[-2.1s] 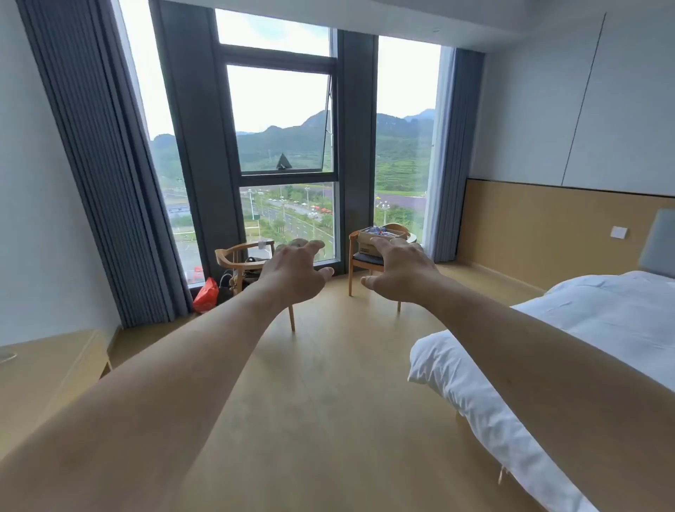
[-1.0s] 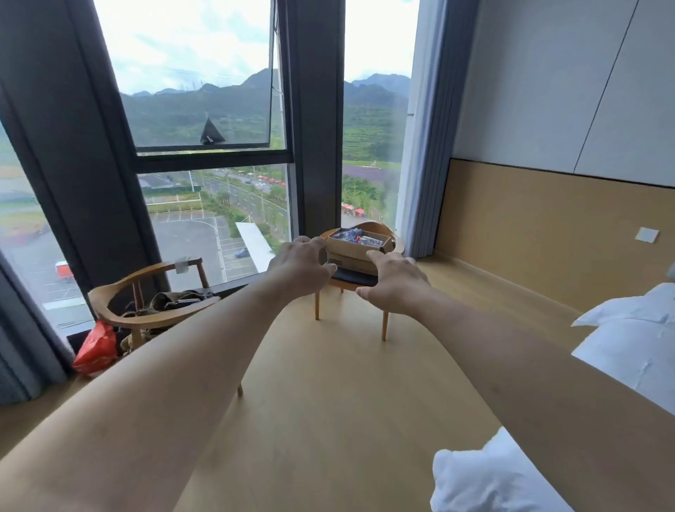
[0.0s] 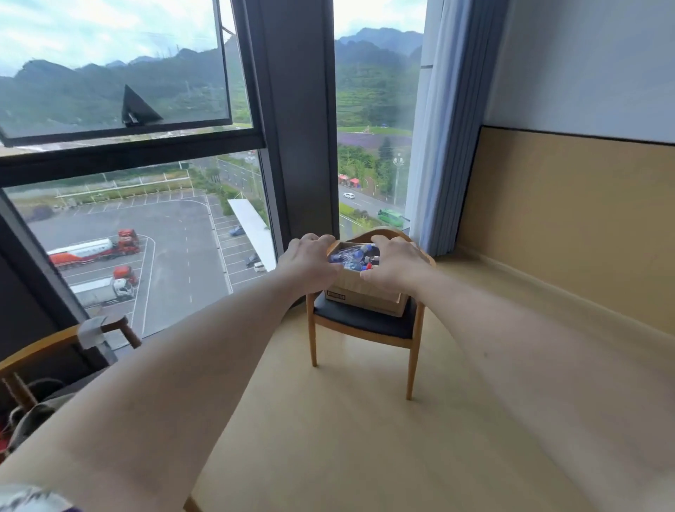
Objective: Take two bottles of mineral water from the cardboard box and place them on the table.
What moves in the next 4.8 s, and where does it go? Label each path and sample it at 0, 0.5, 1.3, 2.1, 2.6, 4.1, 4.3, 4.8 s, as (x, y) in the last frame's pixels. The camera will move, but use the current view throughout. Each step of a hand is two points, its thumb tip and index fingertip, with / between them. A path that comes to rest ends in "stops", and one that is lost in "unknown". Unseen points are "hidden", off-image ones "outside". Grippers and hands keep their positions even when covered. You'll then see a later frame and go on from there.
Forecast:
clear water bottle with blue cap: hidden hidden hidden (350, 258) (350, 260) (310, 175) (283, 173) (182, 204)
clear water bottle with blue cap: hidden hidden hidden (353, 242) (352, 249) (335, 183) (308, 182) (211, 212)
left hand: (340, 264)/(333, 237) (350, 209)/(350, 195) (365, 228)/(364, 225) (349, 261)/(354, 255) (345, 262)/(353, 256) (318, 166)/(312, 170) (292, 163)/(287, 166) (190, 184)/(180, 192)
right hand: (357, 272)/(370, 244) (359, 219)/(371, 205) (372, 234)/(377, 232) (361, 241)/(369, 244) (361, 242)/(367, 253) (326, 169)/(328, 170) (299, 167)/(299, 167) (198, 193)/(197, 191)

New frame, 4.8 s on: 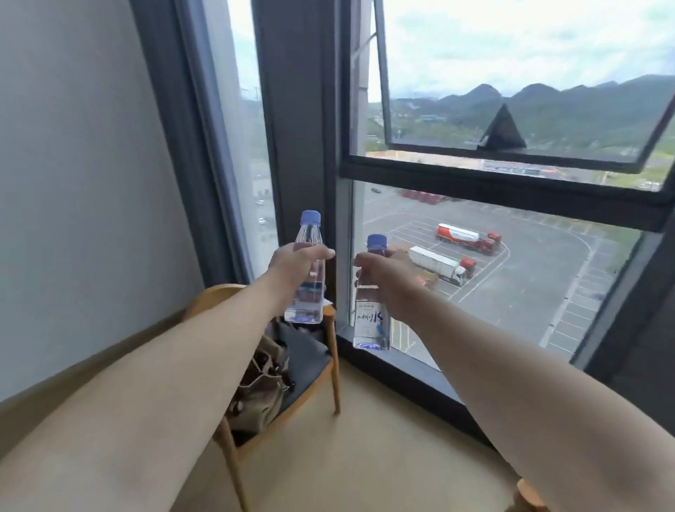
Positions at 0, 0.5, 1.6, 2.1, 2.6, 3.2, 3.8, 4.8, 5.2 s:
clear water bottle with blue cap: (306, 270) outside outside outside outside outside outside outside outside
clear water bottle with blue cap: (372, 296) (59, 321) outside outside outside outside outside outside outside
left hand: (334, 251)/(325, 254) outside outside outside outside outside outside outside outside
right hand: (354, 264)/(359, 261) (8, 298)/(21, 293) outside outside outside outside outside outside outside

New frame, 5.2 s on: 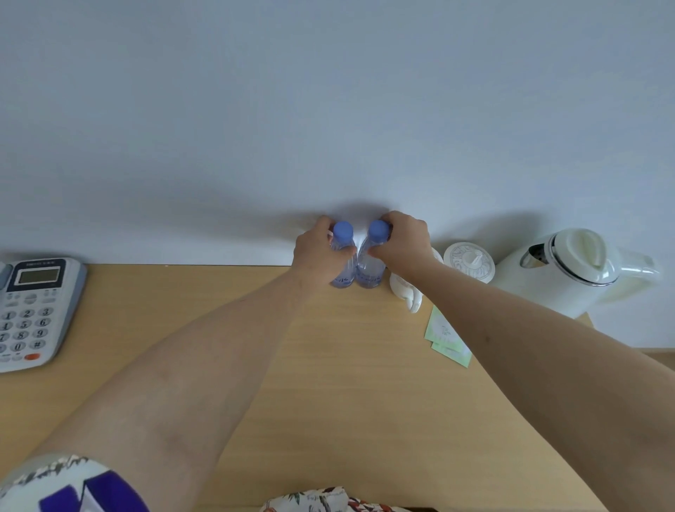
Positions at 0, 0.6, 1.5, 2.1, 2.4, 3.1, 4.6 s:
left hand: (351, 245)/(338, 229) (365, 220)/(352, 192) outside unknown
right hand: (377, 247)/(378, 230) (385, 240)/(393, 208) outside unknown

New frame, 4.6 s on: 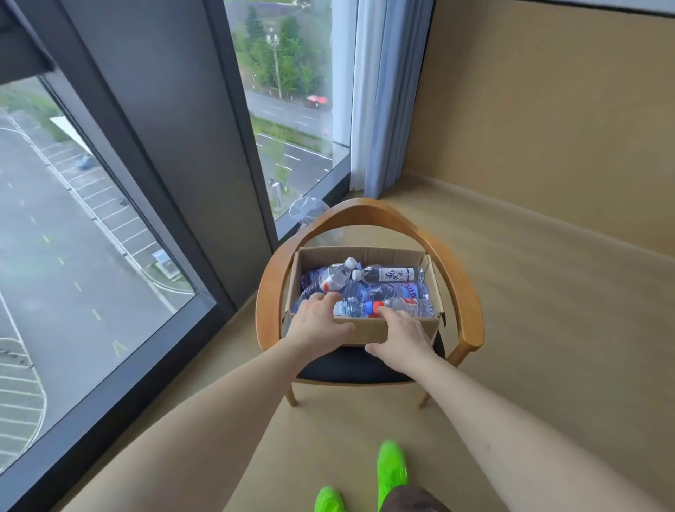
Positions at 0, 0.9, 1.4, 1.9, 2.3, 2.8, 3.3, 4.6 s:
water bottle with red cap and red label: hidden hidden (375, 314) (390, 297) (403, 283) (362, 264) (291, 280) hidden
water bottle with red cap and red label: (402, 307) (402, 306) (393, 296) (399, 285) (421, 260) (390, 230) (304, 245) hidden
left hand: (352, 321)/(340, 291) (362, 293)/(351, 281) (373, 305)/(368, 302) (391, 313)/(381, 307) (402, 270)/(392, 270) (358, 215)/(355, 228) (241, 240)/(257, 274) unknown
right hand: (363, 344)/(380, 304) (385, 323)/(379, 304) (388, 304)/(389, 298) (394, 294)/(395, 287) (403, 253)/(407, 250) (373, 207)/(380, 216) (275, 240)/(284, 245) unknown

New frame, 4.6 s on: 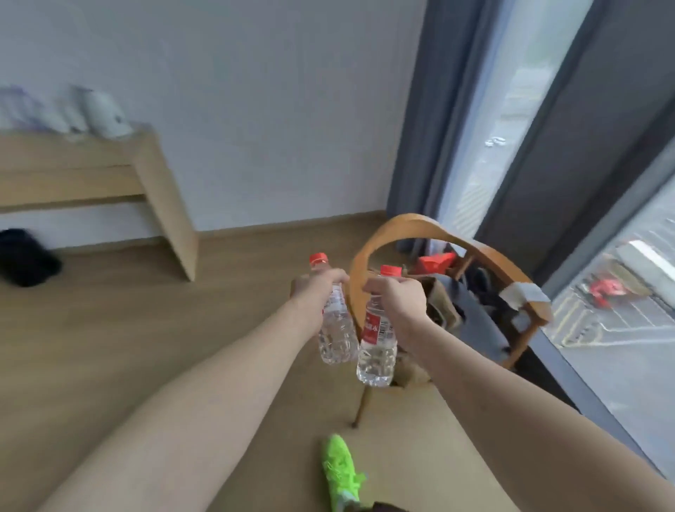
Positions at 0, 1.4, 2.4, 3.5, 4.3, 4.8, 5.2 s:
water bottle with red cap and red label: (332, 312) outside outside outside outside outside outside
water bottle with red cap and red label: (380, 328) (18, 182) outside outside outside stops
left hand: (353, 281)/(337, 284) outside outside outside outside outside outside
right hand: (362, 289)/(365, 291) outside outside outside outside outside outside

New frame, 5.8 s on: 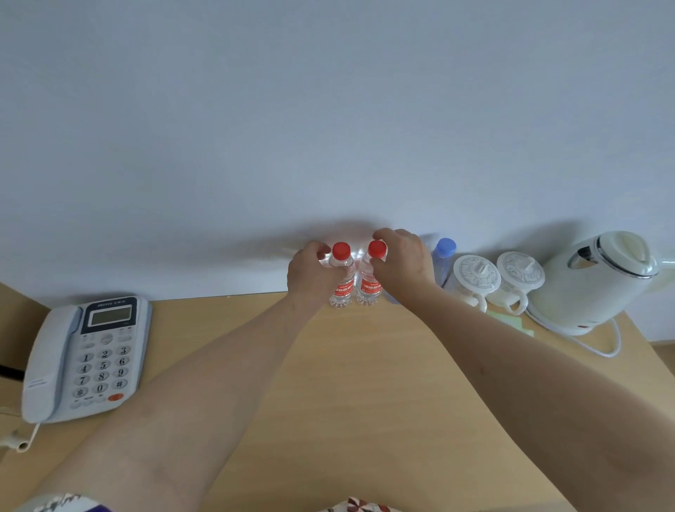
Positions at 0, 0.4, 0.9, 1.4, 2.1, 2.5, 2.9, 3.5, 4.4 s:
water bottle with red cap and red label: (341, 277) (368, 302) (416, 347) hidden hidden hidden hidden hidden hidden
left hand: (351, 264)/(329, 252) (377, 275)/(369, 253) outside unknown
right hand: (384, 255)/(377, 240) (417, 291)/(423, 261) outside unknown

